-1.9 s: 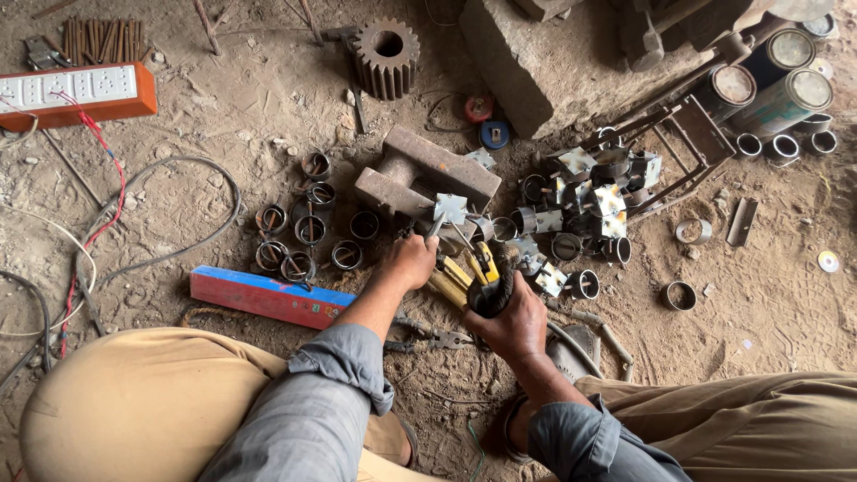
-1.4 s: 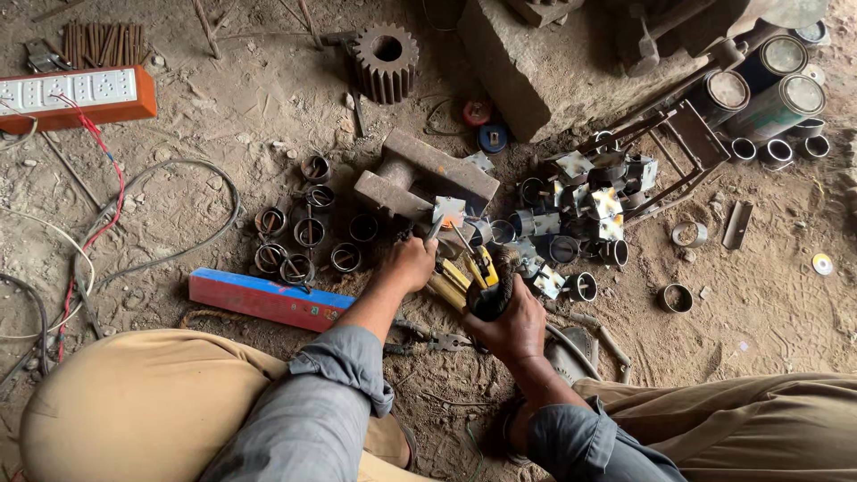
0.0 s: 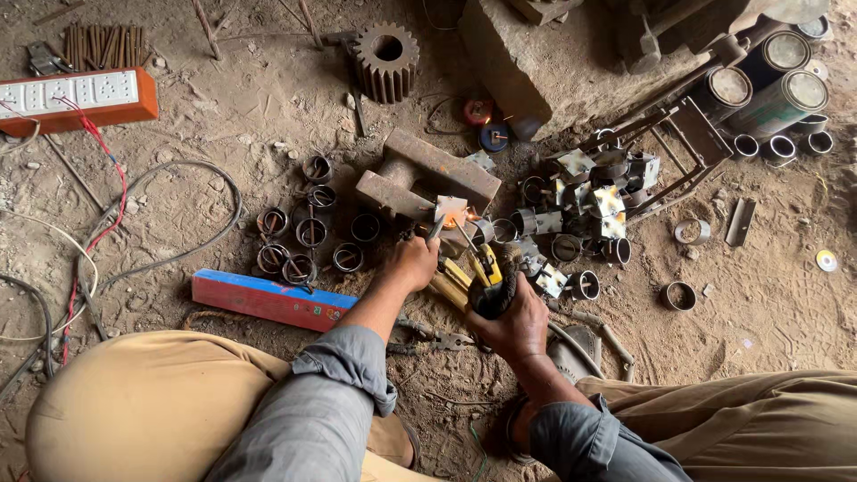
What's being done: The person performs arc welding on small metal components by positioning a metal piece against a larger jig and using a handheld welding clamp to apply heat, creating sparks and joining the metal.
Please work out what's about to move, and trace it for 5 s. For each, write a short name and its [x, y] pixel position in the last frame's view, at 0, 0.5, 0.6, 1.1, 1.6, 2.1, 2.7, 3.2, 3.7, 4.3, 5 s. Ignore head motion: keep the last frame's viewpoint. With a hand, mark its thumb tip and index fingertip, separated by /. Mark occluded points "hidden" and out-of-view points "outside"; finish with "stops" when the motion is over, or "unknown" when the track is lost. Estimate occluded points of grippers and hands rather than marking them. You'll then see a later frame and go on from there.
left hand: [435, 238]/[423, 251] [437, 235]/[424, 252] [438, 235]/[424, 251] [437, 239]/[426, 253] [437, 237]/[423, 251] [437, 237]/[425, 252] [436, 237]/[423, 251] [436, 237]/[422, 252] [438, 237]/[427, 229] [435, 238]/[421, 252] [434, 237]/[421, 253]

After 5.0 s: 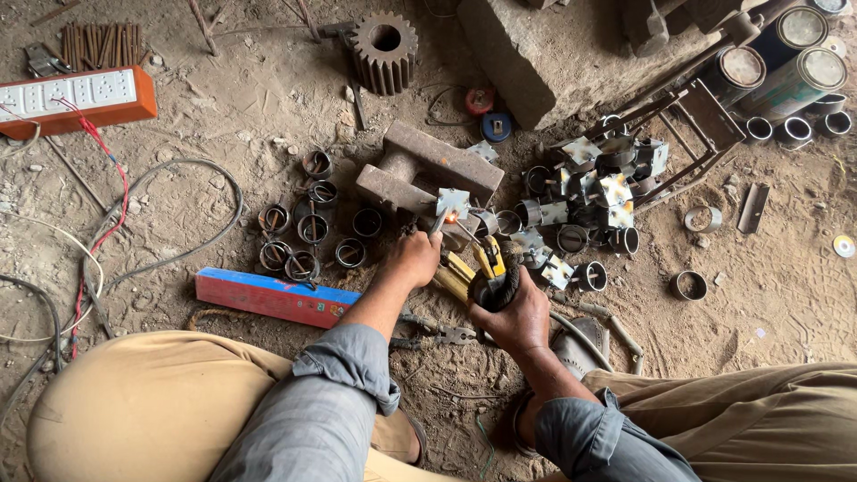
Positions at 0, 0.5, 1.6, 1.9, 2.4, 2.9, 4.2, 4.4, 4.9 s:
yellow and black electrode holder: [491, 258] [501, 260] [551, 245] [559, 247] [572, 245] [593, 255] [771, 313] [707, 344] [691, 351]
flat steel bar: [438, 224] hidden [432, 230] [403, 223] [436, 227] [460, 203] [448, 330] [441, 334] [453, 335]
steel ring with square plate on top: [454, 204] [454, 204] [454, 204] [454, 204] [460, 210] [496, 230] stops
left hand: [438, 231]/[426, 247] [439, 231]/[425, 245] [428, 236]/[418, 254] [405, 232]/[411, 257] [439, 237]/[448, 247] [453, 214]/[461, 226] [428, 332]/[428, 325] [425, 342]/[429, 331] [436, 349]/[435, 330]
right hand: [473, 304]/[502, 281] [468, 302]/[496, 288] [506, 270]/[536, 268] [507, 268]/[541, 263] [522, 265]/[549, 266] [539, 264]/[569, 274] [747, 322]/[738, 315] [700, 341]/[685, 345] [676, 353]/[668, 363]

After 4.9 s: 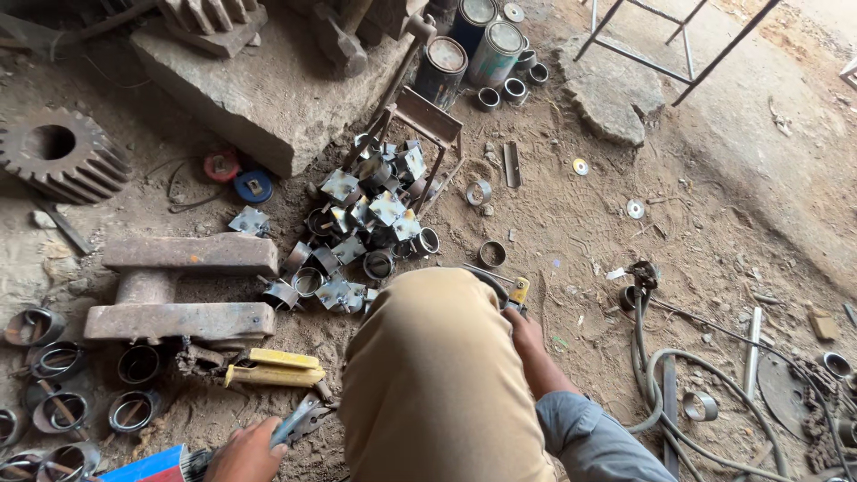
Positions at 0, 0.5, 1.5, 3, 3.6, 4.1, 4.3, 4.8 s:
yellow and black electrode holder: [516, 296] hidden hidden [463, 292] hidden hidden hidden hidden
flat steel bar: [295, 422] [274, 436] stops
steel ring with cross pin: [131, 411] [131, 411] [131, 411] [41, 416] [191, 326] [197, 324] stops
left hand: [285, 448]/[280, 425] [194, 455]/[191, 401] outside [76, 394]/[38, 413] [217, 330]/[189, 294] [222, 350]/[177, 302] [222, 344]/[184, 305] [184, 346]/[171, 320]
right hand: [504, 306]/[507, 314] [501, 303]/[519, 301] [350, 442]/[289, 383] [369, 453]/[291, 436] [354, 470]/[269, 433] [359, 471]/[273, 434] [358, 474]/[272, 432] [363, 466]/[285, 423]

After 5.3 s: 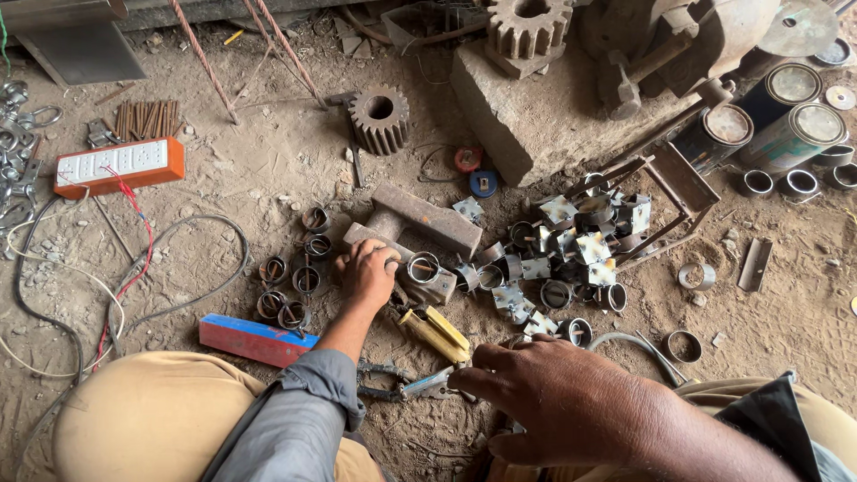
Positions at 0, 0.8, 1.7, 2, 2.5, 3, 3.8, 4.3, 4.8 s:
dark-handled pliers: [383, 384] [383, 384] [383, 384] [383, 384] [383, 384] [383, 384] [383, 384] [367, 384] [348, 401]
left hand: [397, 267]/[398, 261] [399, 264]/[396, 251] [460, 323]/[456, 311] [356, 313]/[360, 286] [354, 325]/[358, 292] [356, 334]/[360, 301] [356, 306]/[358, 272] [338, 291]/[341, 265] [307, 276]/[308, 252]
right hand: [502, 445]/[455, 374] [560, 285]/[543, 229] [540, 302]/[529, 238] [527, 321]/[508, 253] [507, 334]/[477, 264] [491, 333]/[475, 266] [399, 397]/[399, 343] [406, 411]/[396, 350] [408, 387]/[409, 363]

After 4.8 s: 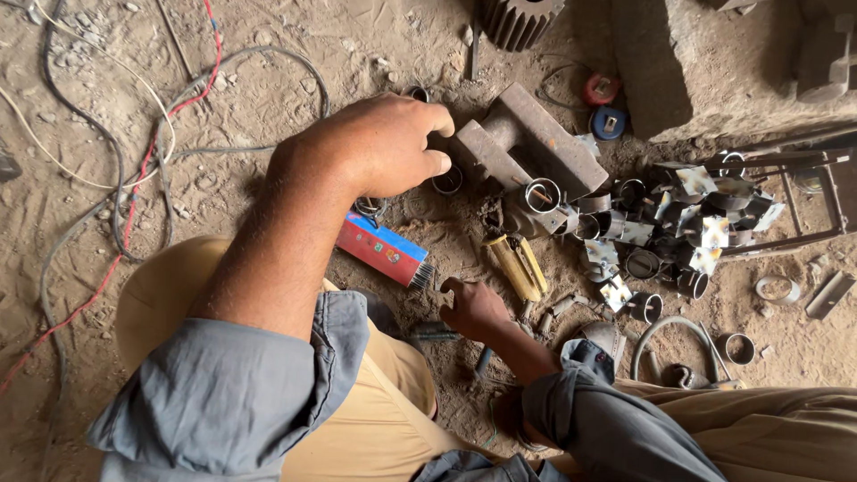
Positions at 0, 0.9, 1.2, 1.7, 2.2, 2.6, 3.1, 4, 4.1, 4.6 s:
small square metal plate: hidden hidden hidden [437, 282] [436, 285] hidden hidden [488, 125] [494, 124] [521, 131]
left hand: [442, 167]/[442, 137] [453, 191]/[452, 155] [447, 180]/[449, 144] [405, 98]/[429, 93] [422, 103]/[437, 99] [426, 106]/[439, 99] [430, 106]/[436, 100] [482, 126]/[472, 97] [488, 125]/[478, 103] [505, 140]/[504, 140]
right hand: [442, 312]/[445, 289] [432, 295]/[442, 270] [435, 293]/[438, 269] [429, 298]/[442, 272] [442, 298]/[442, 277] [444, 252]/[451, 257] [483, 148]/[484, 145] [504, 137]/[501, 141] [516, 139]/[512, 141] [505, 177]/[558, 105]

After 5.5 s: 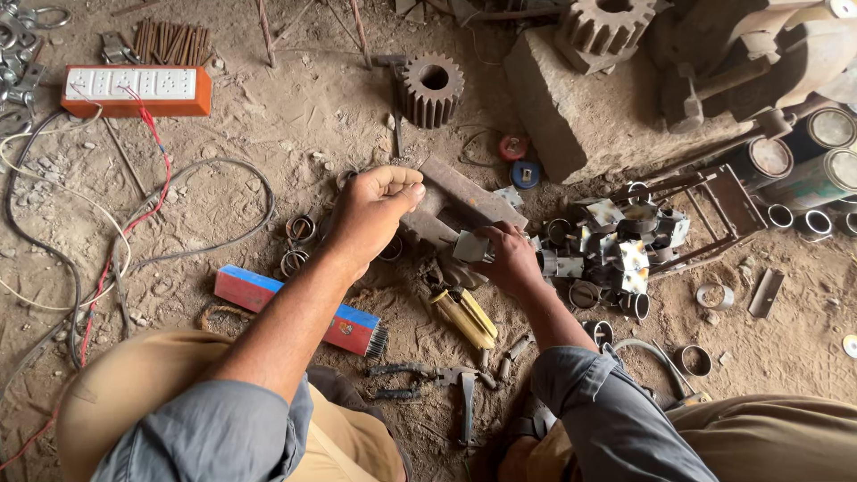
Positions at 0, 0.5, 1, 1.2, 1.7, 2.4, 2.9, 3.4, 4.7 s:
right hand: [471, 271]/[476, 233] [470, 273]/[475, 232] [472, 271]/[483, 219] [474, 270]/[483, 218] [475, 270]/[484, 217] [475, 270]/[487, 218] [477, 271]/[489, 217] [478, 272]/[492, 216] [556, 126]/[588, 87]

